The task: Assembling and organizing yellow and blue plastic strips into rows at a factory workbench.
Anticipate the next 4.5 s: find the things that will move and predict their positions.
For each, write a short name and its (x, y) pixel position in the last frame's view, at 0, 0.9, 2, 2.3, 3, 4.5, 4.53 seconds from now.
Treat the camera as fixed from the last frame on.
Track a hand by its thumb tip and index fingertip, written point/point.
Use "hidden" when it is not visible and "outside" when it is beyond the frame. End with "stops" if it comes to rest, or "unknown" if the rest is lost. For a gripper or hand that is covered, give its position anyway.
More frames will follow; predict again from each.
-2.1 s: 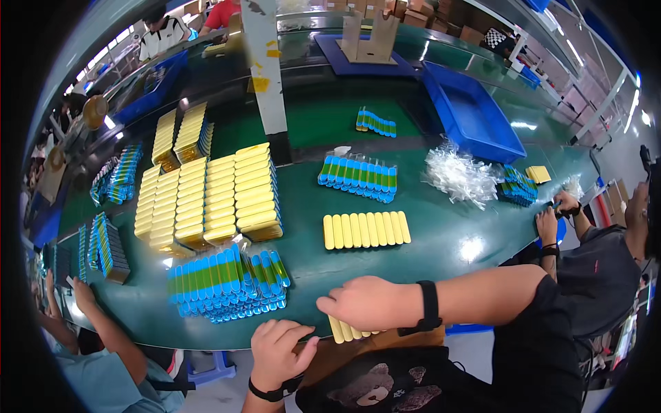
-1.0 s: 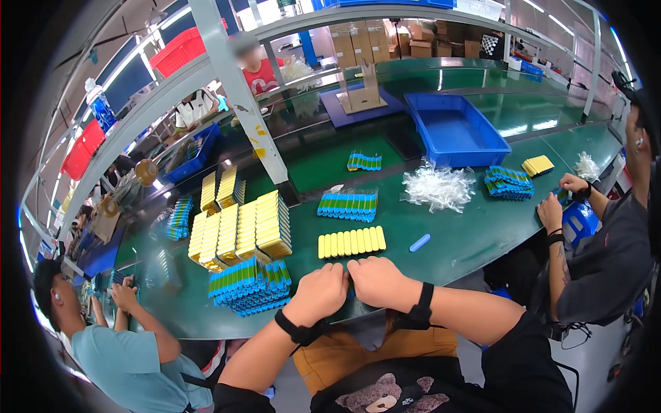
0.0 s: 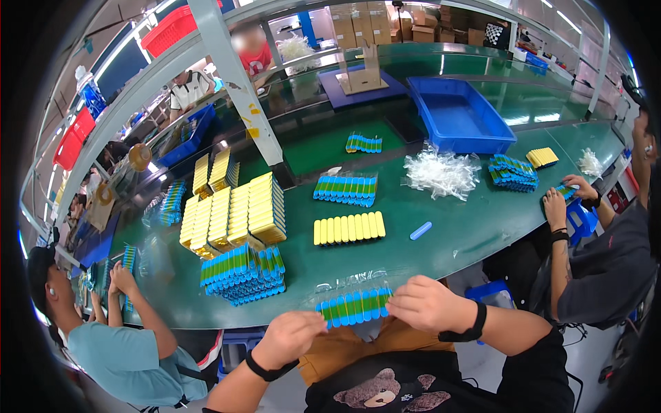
yellow and blue plastic strip row: (354, 308) (346, 230) stops
yellow and blue plastic strip row: (346, 187) (346, 187) (346, 187) (346, 187) (364, 186) (301, 133) (297, 135)
clear plastic film strip: (351, 283) (351, 283) (330, 288) hidden hidden hidden hidden
left hand: (316, 331)/(323, 324) (315, 225)/(314, 216) (265, 304)/(287, 302) (277, 309)/(289, 306) (372, 205)/(360, 186) (283, 117)/(278, 106) (278, 118)/(275, 107)
right hand: (402, 315)/(394, 306) (377, 222)/(378, 205) (324, 296)/(326, 284) (444, 141)/(448, 144) (381, 171)/(376, 164) (360, 210)/(365, 192) (359, 209)/(363, 194)

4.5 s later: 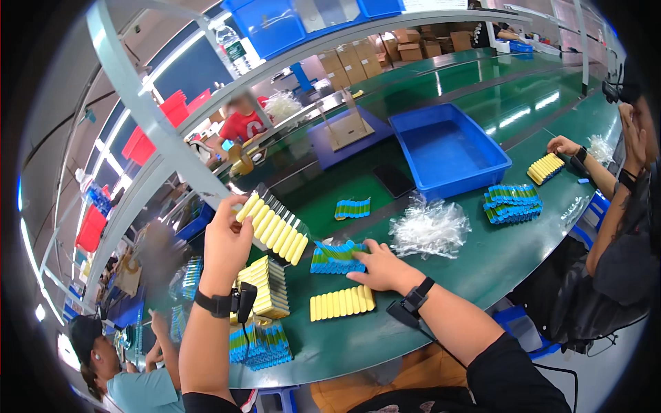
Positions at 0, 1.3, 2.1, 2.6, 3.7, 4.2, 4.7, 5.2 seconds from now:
yellow and blue plastic strip row: (274, 227) (217, 344) (218, 378) (216, 373) (316, 385) (331, 369) (344, 370) (352, 359)
yellow and blue plastic strip row: (339, 252) (310, 371) (311, 392) (384, 324) (314, 209) stops
clear plastic film strip: (283, 210) hidden hidden hidden hidden (335, 348) (340, 351) (350, 344)
left hand: (250, 219)/(246, 208) (177, 331)/(176, 324) (171, 353)/(170, 354) (176, 362)/(173, 359) (314, 377)/(315, 375) (319, 373)/(318, 350) (317, 384)/(321, 368) (322, 368)/(331, 358)
right hand: (352, 278)/(357, 259) (318, 378)/(309, 347) (304, 406)/(288, 398) (354, 325)/(354, 315) (313, 238)/(301, 223) (357, 381)/(334, 372) (380, 372)/(353, 368) (388, 352)/(369, 348)

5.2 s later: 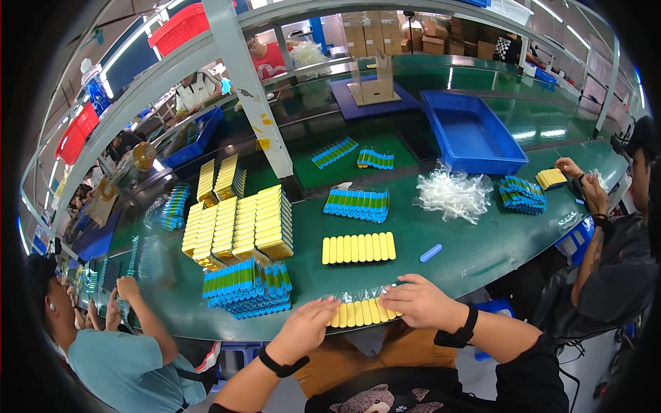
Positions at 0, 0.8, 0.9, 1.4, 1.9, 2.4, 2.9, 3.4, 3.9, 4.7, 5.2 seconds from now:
small blue plastic stick: (431, 253) (424, 269) (406, 285) (400, 290) (394, 295) (403, 294) (414, 279) (425, 264) (435, 248) stops
yellow and blue plastic strip row: (364, 312) (359, 314) (359, 314) (359, 314) (359, 314) (359, 314) (359, 314) (359, 314) (366, 311) (355, 272) (360, 318)
left hand: (324, 320)/(337, 310) (348, 341)/(328, 314) (335, 339)/(317, 320) (324, 332)/(317, 325) (324, 335)/(318, 329) (326, 336)/(319, 329) (324, 336)/(318, 329) (317, 332)/(314, 327) (344, 337)/(338, 316) (355, 276)/(345, 275) (356, 330)/(351, 304)
right hand: (400, 310)/(382, 303) (422, 273)/(415, 267) (411, 285)/(404, 280) (357, 307)/(351, 298) (401, 302)/(394, 293) (411, 303)/(402, 294) (402, 304)/(391, 295) (375, 310)/(364, 300) (424, 276)/(420, 260) (362, 282)/(366, 274) (375, 326)/(368, 304)

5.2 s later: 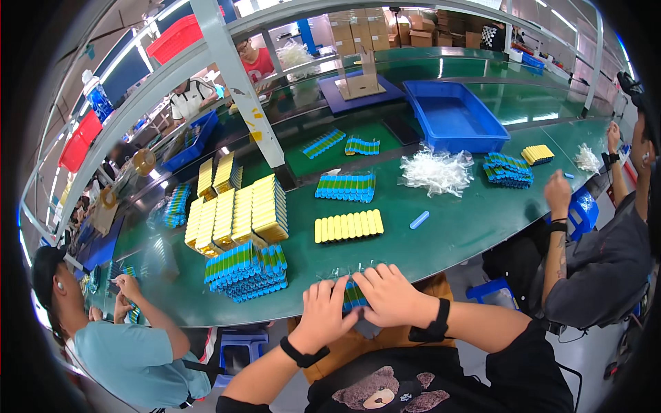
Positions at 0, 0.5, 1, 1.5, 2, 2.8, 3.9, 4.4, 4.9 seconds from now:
yellow and blue plastic strip row: (353, 294) (355, 288) (348, 249) (348, 230) stops
yellow and blue plastic strip row: (346, 185) (346, 185) (346, 185) (346, 185) (346, 185) (346, 185) (366, 184) (297, 151) (275, 151)
yellow and blue plastic strip row: hidden hidden hidden hidden hidden hidden hidden (343, 184) (329, 190)
left hand: (351, 307)/(344, 281) (323, 310)/(324, 304) (308, 254)/(304, 250) (322, 226)/(315, 220) (326, 251)/(327, 215) (309, 298)/(309, 292) (369, 197)/(358, 192) (292, 135)/(284, 133) (260, 130)/(260, 125)
right hand: (368, 302)/(360, 279) (393, 292)/(393, 285) (390, 233)/(388, 232) (370, 213)/(373, 210) (335, 301)/(332, 280) (436, 194)/(435, 199) (376, 194)/(375, 178) (373, 201)/(368, 184) (357, 201)/(355, 204)

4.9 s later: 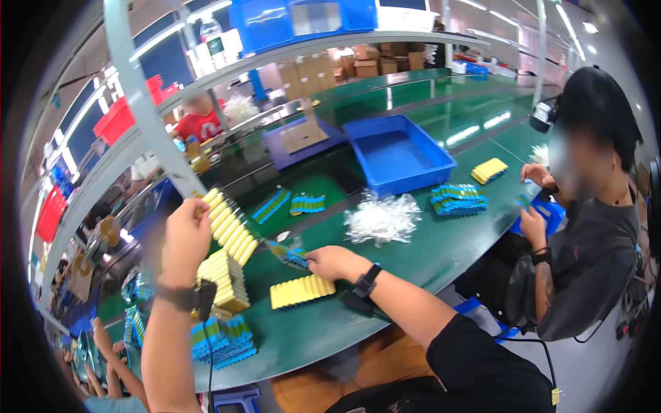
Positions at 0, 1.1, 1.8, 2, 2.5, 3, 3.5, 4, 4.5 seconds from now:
small blue plastic stick: (375, 272) (375, 272) (375, 272) (375, 272) (375, 272) (375, 272) (360, 311) (325, 334) (358, 322)
yellow and blue plastic strip row: (228, 226) (192, 254) (298, 356) (296, 349) (316, 345) (328, 347) (322, 348) stops
yellow and blue plastic strip row: (287, 253) (290, 230) (304, 245) stops
clear plastic film strip: hidden (203, 224) hidden hidden hidden (325, 332) (318, 333) stops
left hand: (211, 210)/(210, 204) (158, 254)/(159, 225) (267, 357)/(261, 354) (285, 360)/(281, 355) (289, 357)/(292, 353) (323, 370)/(311, 349) (308, 376)/(288, 356) (299, 366)/(289, 360) (297, 368)/(289, 363)
right hand: (316, 260)/(316, 262) (311, 243)/(306, 223) (319, 372)/(307, 345) (331, 358)/(316, 335) (347, 335)/(333, 333) (372, 316)/(360, 306) (368, 310)/(361, 308) (330, 336)/(332, 328) (359, 325)/(360, 318)

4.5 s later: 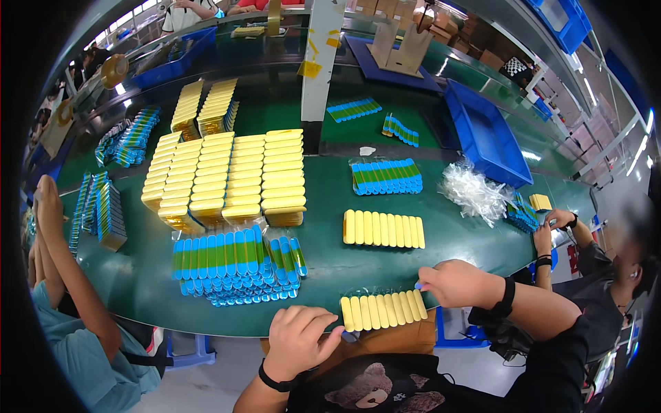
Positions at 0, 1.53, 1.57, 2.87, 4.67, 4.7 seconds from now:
small blue plastic stick: (418, 286) (444, 264) (444, 266) (453, 267) stops
yellow and blue plastic strip row: (383, 310) (390, 307) (390, 307) (380, 269) (411, 287) (408, 270)
clear plastic film strip: (379, 288) (391, 290) (391, 289) hidden (438, 309) (438, 309)
left hand: (337, 328)/(332, 321) (371, 325)/(373, 308) (370, 322)/(374, 306) (374, 269)/(367, 270) (358, 298)/(354, 293) (358, 274)/(351, 268)
right hand: (420, 290)/(421, 282) (448, 268)/(450, 256) (442, 276)/(445, 262) (383, 273)/(387, 270) (445, 286)/(446, 282) (443, 264)/(443, 259)

